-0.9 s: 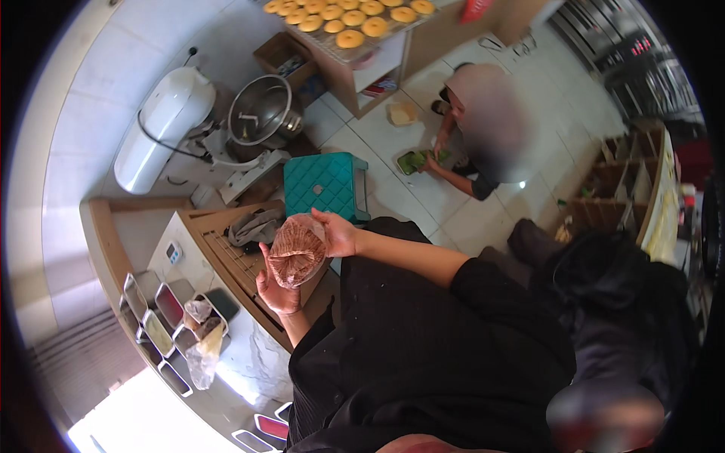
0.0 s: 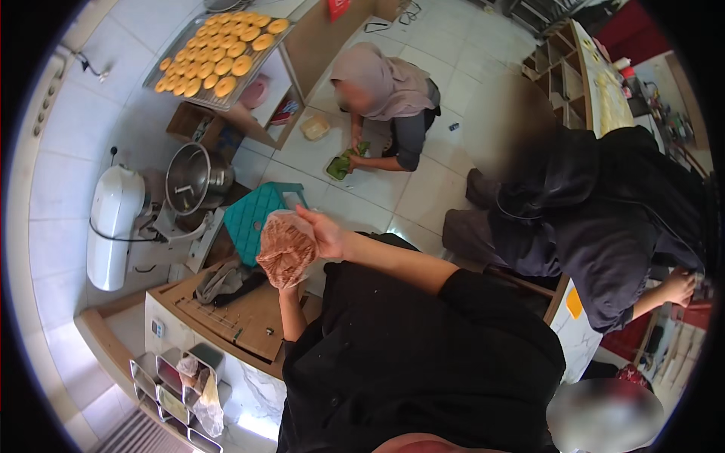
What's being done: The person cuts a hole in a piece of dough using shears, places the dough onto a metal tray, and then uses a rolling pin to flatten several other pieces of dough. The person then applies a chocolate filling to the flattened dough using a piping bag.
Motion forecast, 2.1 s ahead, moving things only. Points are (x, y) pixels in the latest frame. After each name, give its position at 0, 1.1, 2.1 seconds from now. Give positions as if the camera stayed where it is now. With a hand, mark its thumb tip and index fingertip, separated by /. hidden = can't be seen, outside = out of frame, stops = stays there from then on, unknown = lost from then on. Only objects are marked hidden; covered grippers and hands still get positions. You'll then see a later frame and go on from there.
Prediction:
plastic bag of chocolate sprinkles: (287, 248) (278, 269) (296, 171)
left hand: (294, 244)/(273, 226) (288, 256)/(283, 245) (314, 166)/(313, 158)
right hand: (300, 204)/(277, 219) (291, 226)/(301, 238) (451, 253)/(450, 259)

